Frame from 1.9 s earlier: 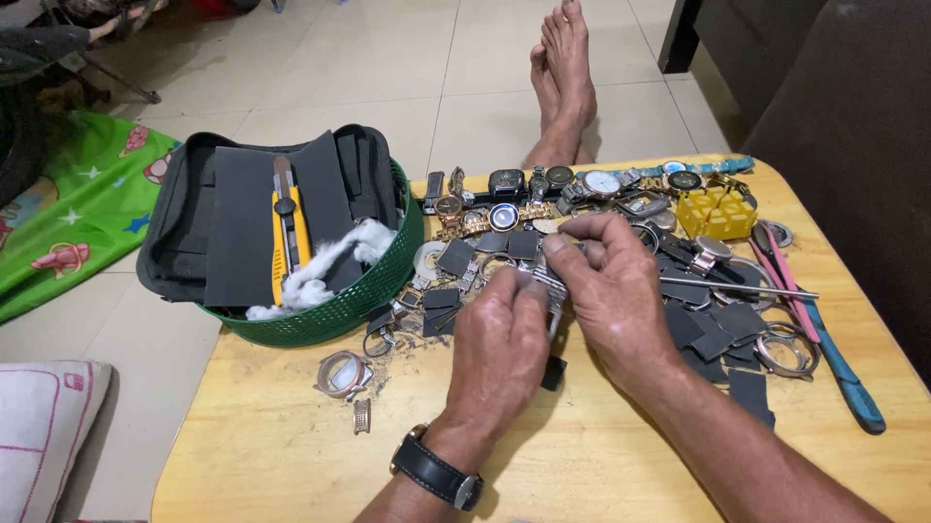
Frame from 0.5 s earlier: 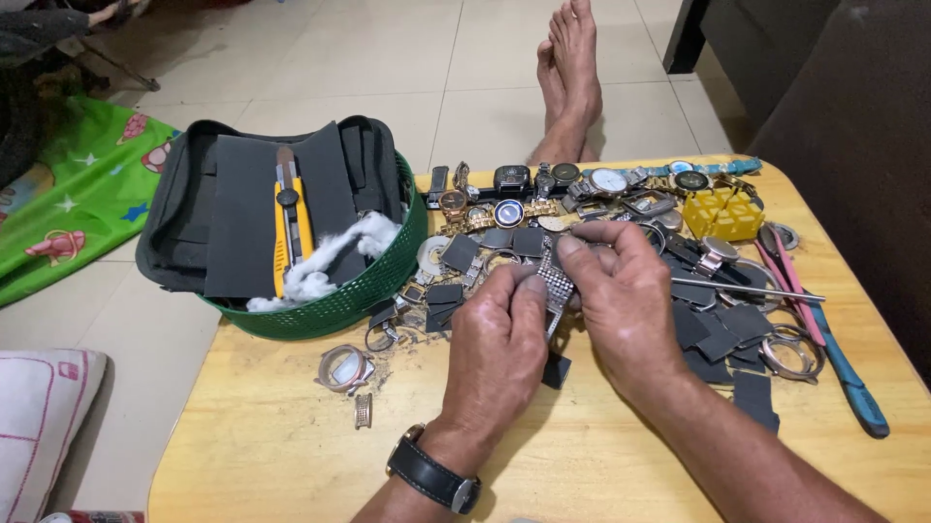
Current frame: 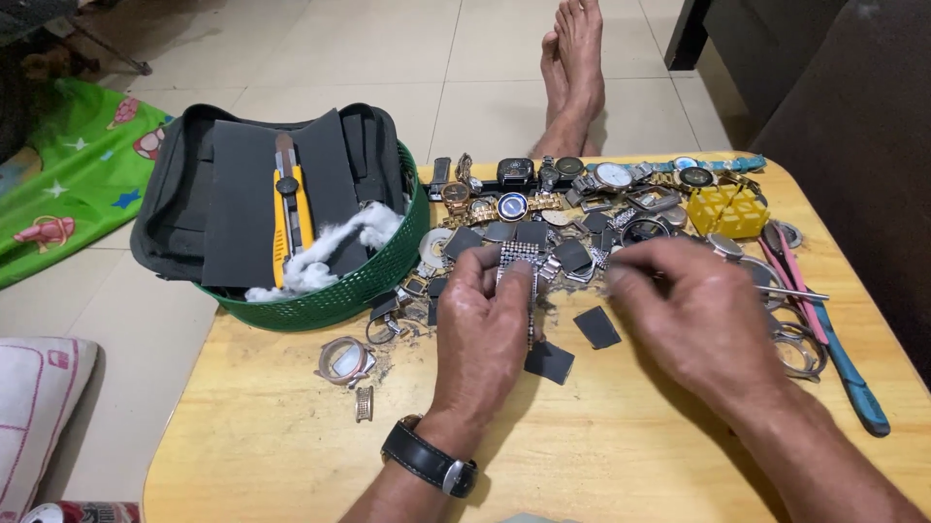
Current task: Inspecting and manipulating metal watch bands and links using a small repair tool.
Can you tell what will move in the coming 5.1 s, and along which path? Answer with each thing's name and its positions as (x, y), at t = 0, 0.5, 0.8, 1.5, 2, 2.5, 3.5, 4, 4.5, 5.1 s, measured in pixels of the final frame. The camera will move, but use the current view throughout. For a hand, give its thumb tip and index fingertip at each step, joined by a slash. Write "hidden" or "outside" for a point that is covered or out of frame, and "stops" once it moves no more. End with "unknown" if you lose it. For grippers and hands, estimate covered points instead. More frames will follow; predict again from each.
silver square watch case with metal link band: (519, 279) (521, 279) (531, 282) (599, 264) (529, 280) (525, 280) (532, 285) (537, 288) (534, 284) (536, 277)
teal toothbrush with dark head: (839, 353) hidden hidden hidden hidden hidden (827, 360) (609, 295) (635, 288) (622, 298)
pink toothbrush: (796, 283) (796, 283) (796, 283) (796, 283) (796, 283) (796, 283) (796, 283) (760, 282) stops
long thin steel rod: (771, 291) (771, 291) (771, 291) (771, 291) (771, 291) (771, 291) (771, 291) (733, 303) (735, 295) (735, 295)
left hand: (529, 271)/(513, 248) (543, 281)/(519, 250) (557, 288)/(536, 256) (623, 274)/(601, 231) (554, 281)/(530, 253) (551, 279)/(529, 255) (555, 284)/(532, 258) (565, 297)/(547, 260) (550, 295)/(530, 248) (549, 301)/(538, 245)
right hand: (618, 286)/(609, 274) (762, 269)/(769, 249) (817, 285)/(840, 257) (724, 273)/(753, 262) (669, 304)/(704, 286) (708, 414)/(732, 338) (791, 295)/(804, 306) (609, 311)/(615, 307) (614, 296)/(619, 283) (609, 306)/(610, 295)

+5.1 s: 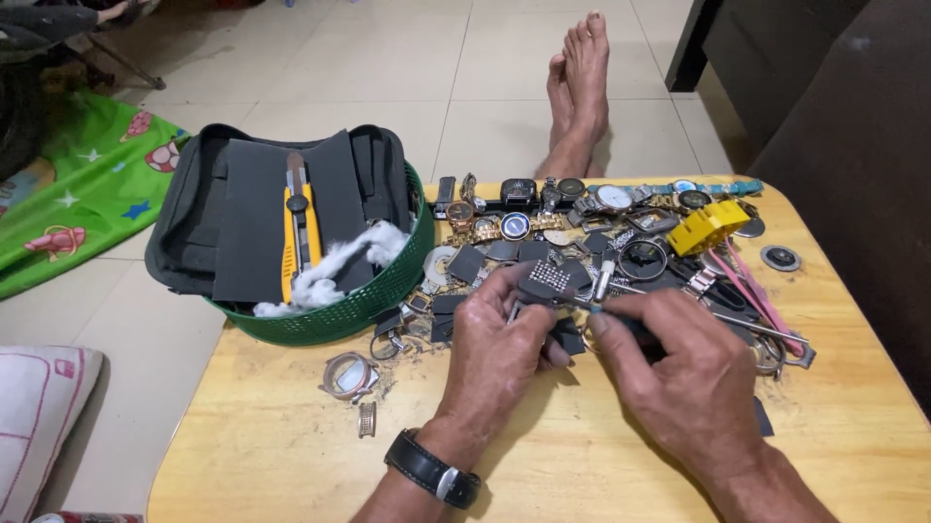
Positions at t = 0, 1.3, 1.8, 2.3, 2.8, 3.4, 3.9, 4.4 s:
silver square watch case with metal link band: (535, 295) (546, 301) (538, 312) (513, 309) (528, 314) (528, 324) stops
teal toothbrush with dark head: (618, 318) (615, 318) (635, 307) (612, 326) (600, 347) (615, 332) (614, 332) (628, 315)
left hand: (547, 318)/(537, 264) (537, 314)/(541, 258) (536, 307)/(540, 259) (503, 280)/(499, 242) (489, 259)/(506, 246) (502, 276)/(521, 263) (494, 268)/(526, 276) (516, 276)/(555, 294)
right hand: (605, 325)/(607, 314) (601, 324)/(602, 316) (619, 312)/(624, 306) (602, 333)/(606, 328) (592, 353)/(591, 355) (609, 338)/(610, 338) (603, 338)/(606, 333) (616, 321)/(621, 307)

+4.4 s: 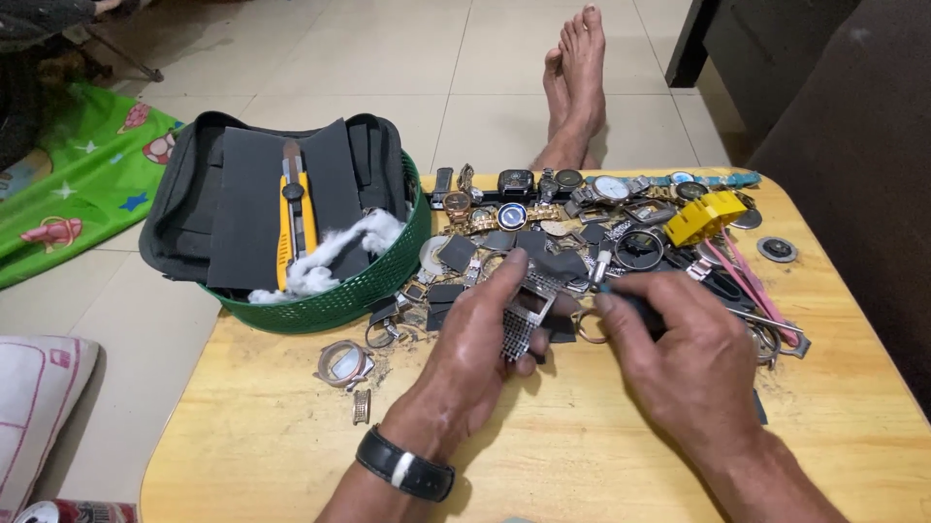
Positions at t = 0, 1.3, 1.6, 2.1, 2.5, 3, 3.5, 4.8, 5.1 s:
silver square watch case with metal link band: (528, 305) (518, 313) (528, 307) (530, 307) (529, 305) (534, 303) (535, 281) (532, 290) (514, 288)
teal toothbrush with dark head: (623, 299) (609, 317) (619, 308) (622, 299) (626, 298) (626, 299) (596, 329) (618, 298) (619, 304)
left hand: (510, 260)/(550, 279) (526, 295)/(534, 281) (540, 296)/(519, 273) (535, 301)/(529, 263) (535, 296)/(547, 272) (550, 306)/(539, 260) (524, 288)/(524, 249) (542, 301)/(532, 250) (536, 287)/(532, 251)
right hand: (611, 305)/(616, 291) (593, 327)/(594, 310) (610, 313)/(605, 308) (608, 309)/(606, 299) (614, 307)/(618, 297) (614, 305)/(620, 293) (586, 337)/(585, 330) (605, 305)/(609, 297) (601, 314)/(603, 302)

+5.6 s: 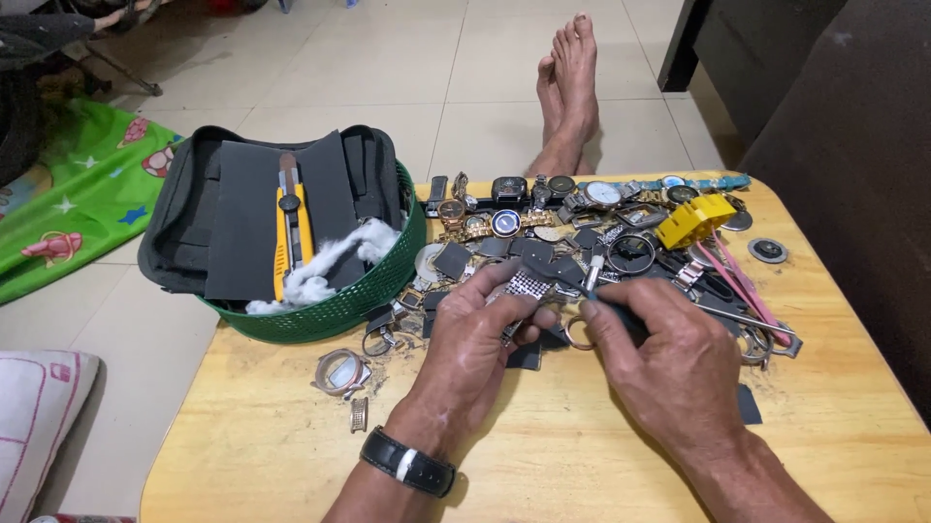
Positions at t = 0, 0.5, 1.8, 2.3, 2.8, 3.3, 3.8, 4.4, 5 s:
teal toothbrush with dark head: (611, 305) (630, 298) (621, 300) (609, 317) (616, 303) (588, 325) (616, 304) (595, 315) (609, 304)
left hand: (531, 300)/(530, 259) (524, 297)/(526, 253) (533, 301)/(536, 259) (535, 313)/(542, 274) (516, 308)/(515, 250) (537, 319)/(542, 266) (532, 313)/(531, 257) (473, 261)/(514, 254) (503, 264)/(543, 269)
right hand: (595, 313)/(599, 304) (614, 305)/(621, 299) (608, 305)/(615, 299) (598, 325)/(598, 321) (601, 310)/(607, 303) (574, 334)/(571, 325) (601, 311)/(602, 306) (582, 320)/(583, 315) (589, 306)/(595, 295)

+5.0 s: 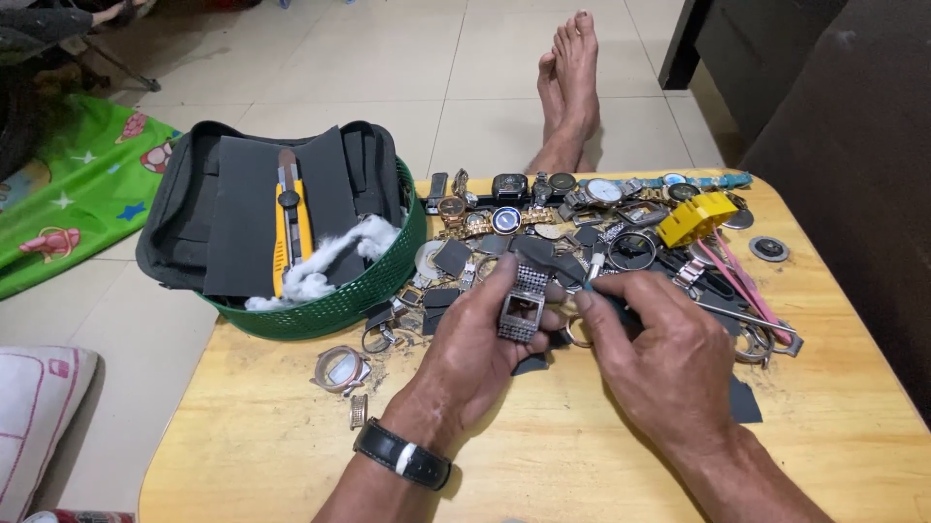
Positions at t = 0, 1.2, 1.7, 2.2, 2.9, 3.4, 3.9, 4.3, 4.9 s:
silver square watch case with metal link band: (522, 307) (499, 285) (494, 288) (488, 282) (515, 299) (538, 316) (535, 321) (490, 310) (521, 325)
teal toothbrush with dark head: (611, 301) (603, 313) (595, 329) (585, 342) (615, 315) (603, 310) (611, 312) (600, 309) (610, 305)
left hand: (505, 260)/(545, 265) (490, 275)/(503, 254) (474, 263)/(501, 241) (470, 262)/(493, 239) (487, 263)/(527, 248) (537, 294)/(560, 290) (530, 287)/(554, 277) (488, 248)/(536, 268) (499, 256)/(554, 282)
right hand: (590, 302)/(597, 291) (590, 323)/(597, 313) (583, 338)/(585, 339) (572, 348)/(577, 356) (601, 319)/(603, 318) (589, 315)/(590, 311) (598, 317)/(604, 311) (584, 317)/(590, 311) (593, 309)/(596, 313)

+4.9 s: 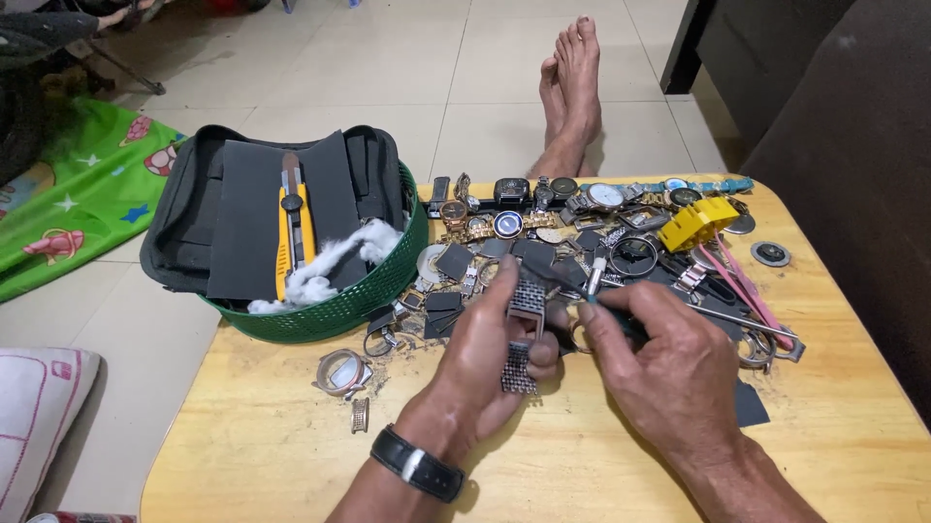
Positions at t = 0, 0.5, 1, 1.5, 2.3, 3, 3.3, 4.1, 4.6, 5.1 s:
silver square watch case with metal link band: (522, 330) (540, 322) (519, 314) (504, 312) (491, 249) (469, 271) stops
teal toothbrush with dark head: (611, 309) (628, 300) (587, 350) (616, 326) (640, 304) (671, 271) (676, 293) stops
small dark sandpaper square: (527, 360) (527, 360) (527, 360) (527, 360) (527, 360) (502, 309) (509, 310) (509, 336) (503, 326) hidden
left hand: (500, 261)/(555, 287) (523, 268)/(547, 336) (484, 275)/(503, 267) (467, 280)/(483, 258) (499, 215)/(489, 194) (506, 312)/(504, 315) (513, 322)/(513, 328) (491, 340)/(489, 346) (522, 331)/(524, 328) (539, 336)/(540, 351)
right hand: (594, 314)/(597, 318) (613, 304)/(623, 300) (573, 361)/(578, 362) (603, 331)/(607, 327) (623, 306)/(635, 298) (667, 275)/(664, 255) (581, 333)/(573, 321) (547, 357)/(562, 331) (575, 327)/(574, 320) (581, 319)/(578, 324)

